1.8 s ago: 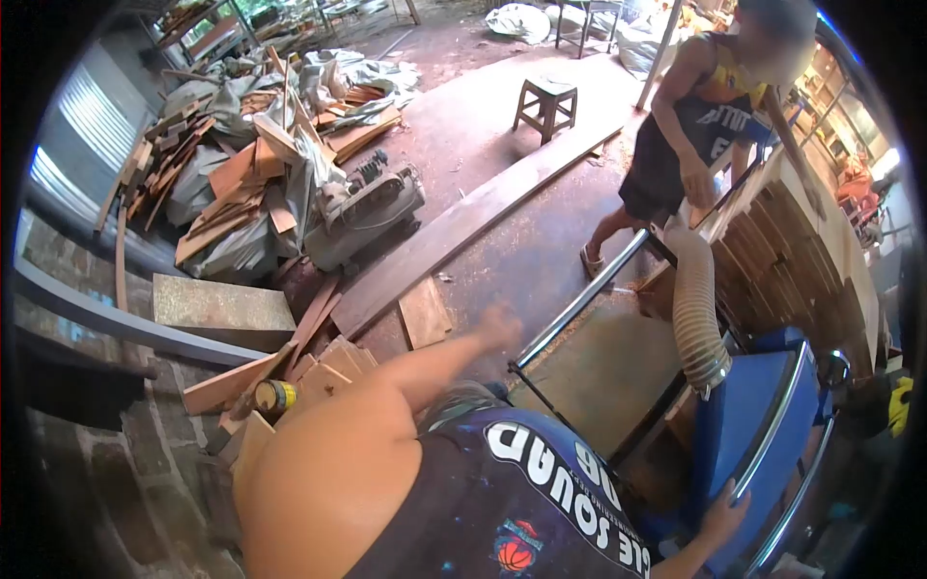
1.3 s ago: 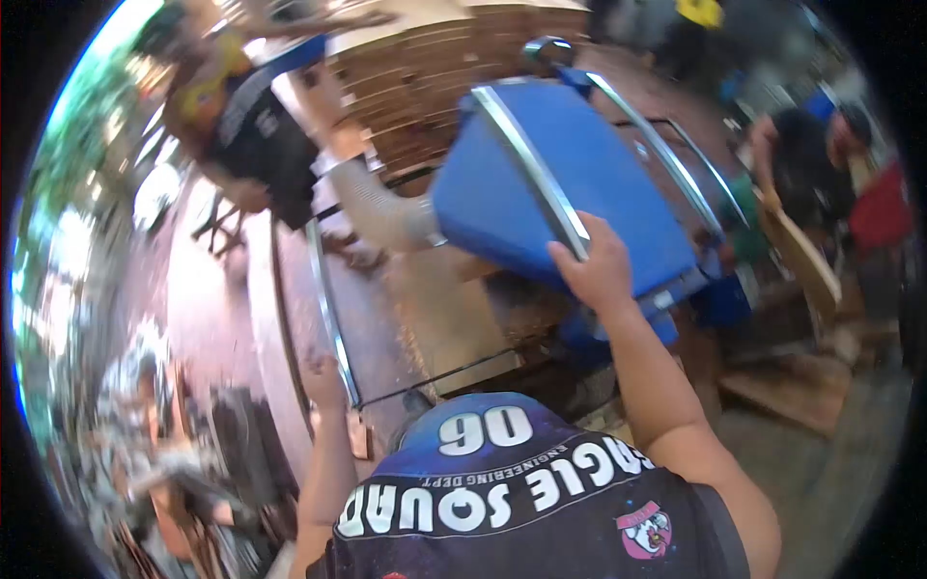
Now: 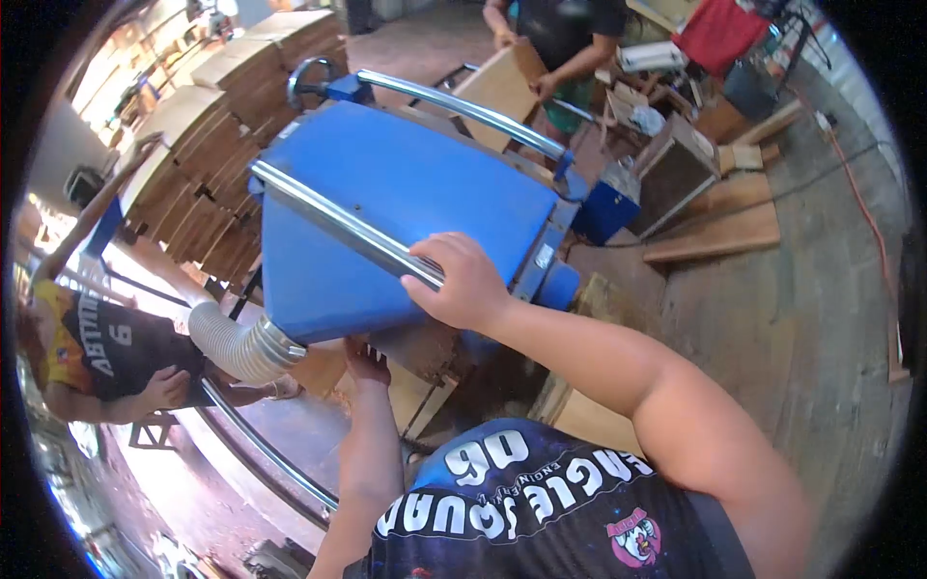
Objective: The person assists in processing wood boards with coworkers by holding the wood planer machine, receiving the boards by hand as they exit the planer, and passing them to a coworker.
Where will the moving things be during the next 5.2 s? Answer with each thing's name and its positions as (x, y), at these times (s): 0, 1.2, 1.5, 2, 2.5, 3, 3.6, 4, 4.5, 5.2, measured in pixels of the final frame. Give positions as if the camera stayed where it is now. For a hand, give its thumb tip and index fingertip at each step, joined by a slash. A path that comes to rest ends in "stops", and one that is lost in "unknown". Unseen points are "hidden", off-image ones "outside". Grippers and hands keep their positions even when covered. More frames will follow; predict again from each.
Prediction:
light wooden board: (327, 368) (312, 368) (309, 370) (303, 375) (278, 401) (193, 517) (122, 522) (132, 136) stops
left hand: (340, 337)/(350, 331) (326, 370)/(328, 360) (319, 376)/(325, 368) (312, 393)/(318, 383) (270, 435)/(273, 418) (220, 538)/(215, 527) (156, 576)/(148, 558) (168, 467)/(167, 453) (325, 479)/(310, 481) (322, 484)/(305, 486)

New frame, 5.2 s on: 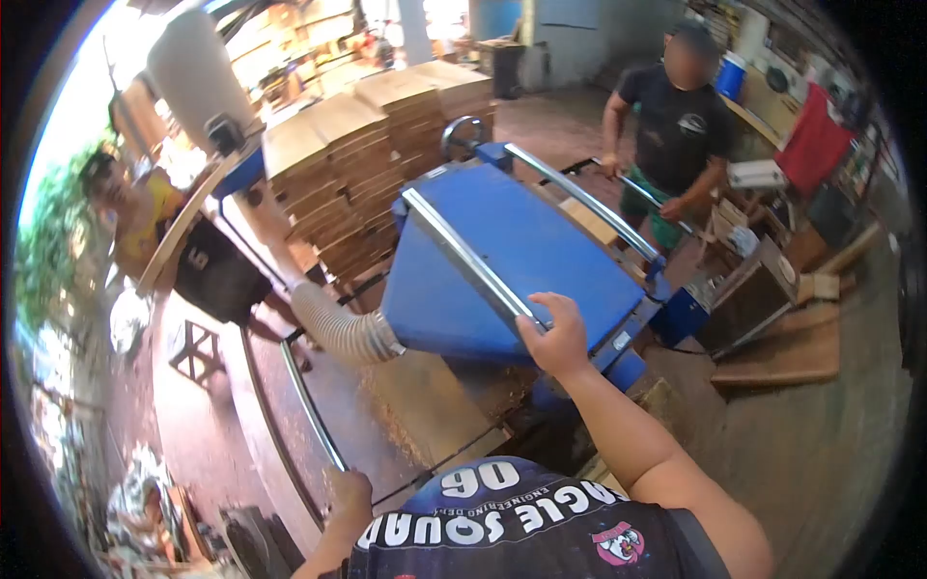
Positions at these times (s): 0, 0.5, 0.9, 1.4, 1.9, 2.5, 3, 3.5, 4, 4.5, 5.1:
light wooden board: (588, 220) (588, 220) (588, 220) (588, 220) (588, 220) (588, 220) (588, 220) (588, 220) (411, 373) (402, 373) (397, 375)
left hand: (352, 473)/(335, 469) (350, 472)/(340, 471) (350, 472)/(340, 471) (351, 471)/(339, 471) (351, 470)/(338, 470) (351, 471)/(337, 470) (366, 462)/(344, 446) (468, 390)/(462, 392) (431, 352)/(442, 358) (429, 361)/(433, 359) (411, 373)/(414, 367)

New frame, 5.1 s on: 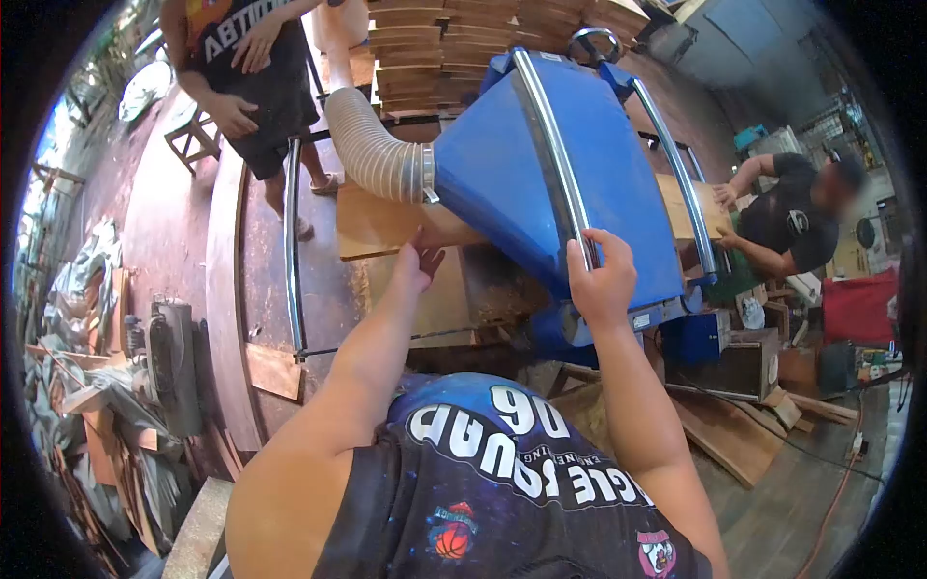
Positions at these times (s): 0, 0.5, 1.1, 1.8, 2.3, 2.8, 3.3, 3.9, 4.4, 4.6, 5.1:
light wooden board: (406, 224) (418, 227) (396, 226) (303, 226) (184, 245) outside stops
left hand: (418, 229)/(424, 225) (393, 231)/(401, 224) (366, 229)/(377, 225) (229, 255)/(231, 248) (146, 286)/(153, 276) (243, 246)/(244, 243) (312, 309)/(292, 301) (313, 307)/(296, 301) (318, 313)/(302, 304) stops
right hand: (575, 245)/(589, 235) (580, 245)/(592, 236) (584, 247)/(596, 238) (588, 243)/(600, 234) (586, 243)/(598, 234) (591, 240)/(601, 233) (592, 241)/(603, 233) (603, 237)/(617, 238) (607, 237)/(623, 245) stops

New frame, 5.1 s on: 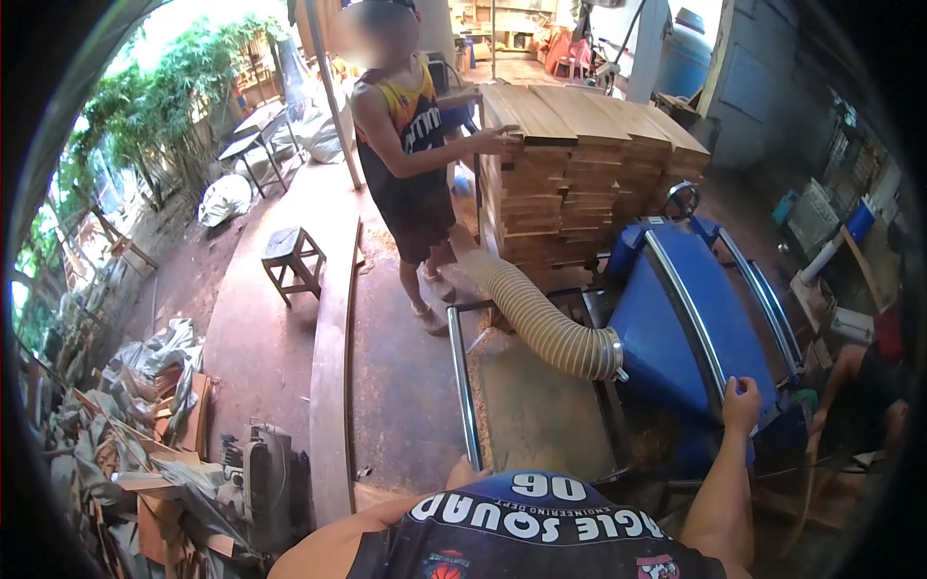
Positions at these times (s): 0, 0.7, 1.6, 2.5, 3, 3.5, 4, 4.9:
light wooden board: (757, 319) (757, 319) (757, 319) (757, 319) (757, 319) (576, 390) (562, 388) (560, 389)
left hand: (491, 471)/(470, 460) (490, 470)/(469, 459) (488, 464)/(465, 449) (491, 468)/(463, 446) (548, 464)/(531, 435) (596, 403)/(585, 409) (590, 393)/(587, 394) (580, 397)/(583, 391)
right hand: (735, 378)/(742, 382) (736, 379)/(742, 380) (732, 379)/(739, 380) (716, 375)/(729, 378) (704, 390)/(726, 377) (717, 383)/(728, 375) (718, 385)/(730, 371) (712, 382)/(732, 361)

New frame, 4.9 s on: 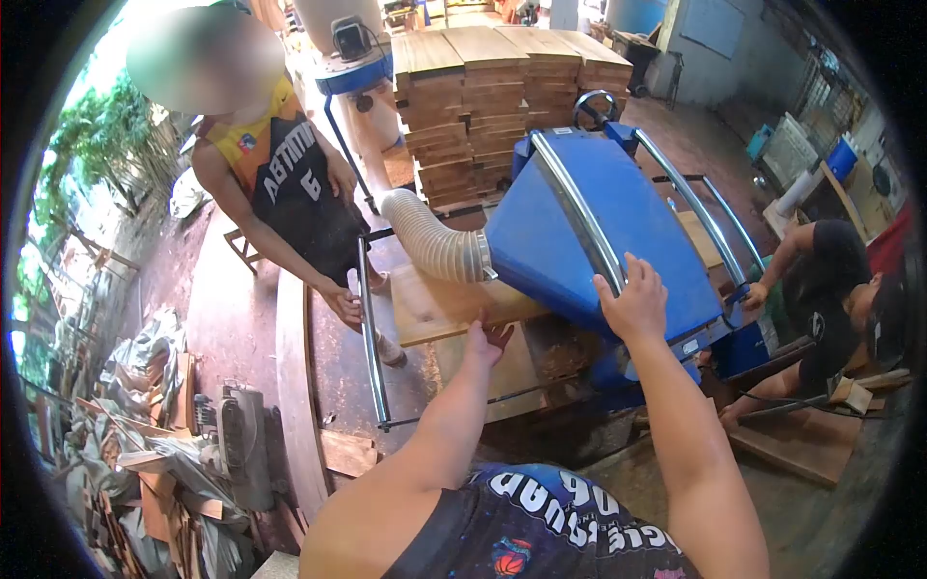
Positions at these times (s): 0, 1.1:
light wooden board: (461, 304) (373, 323)
left hand: (481, 312)/(488, 306) (335, 346)/(342, 340)

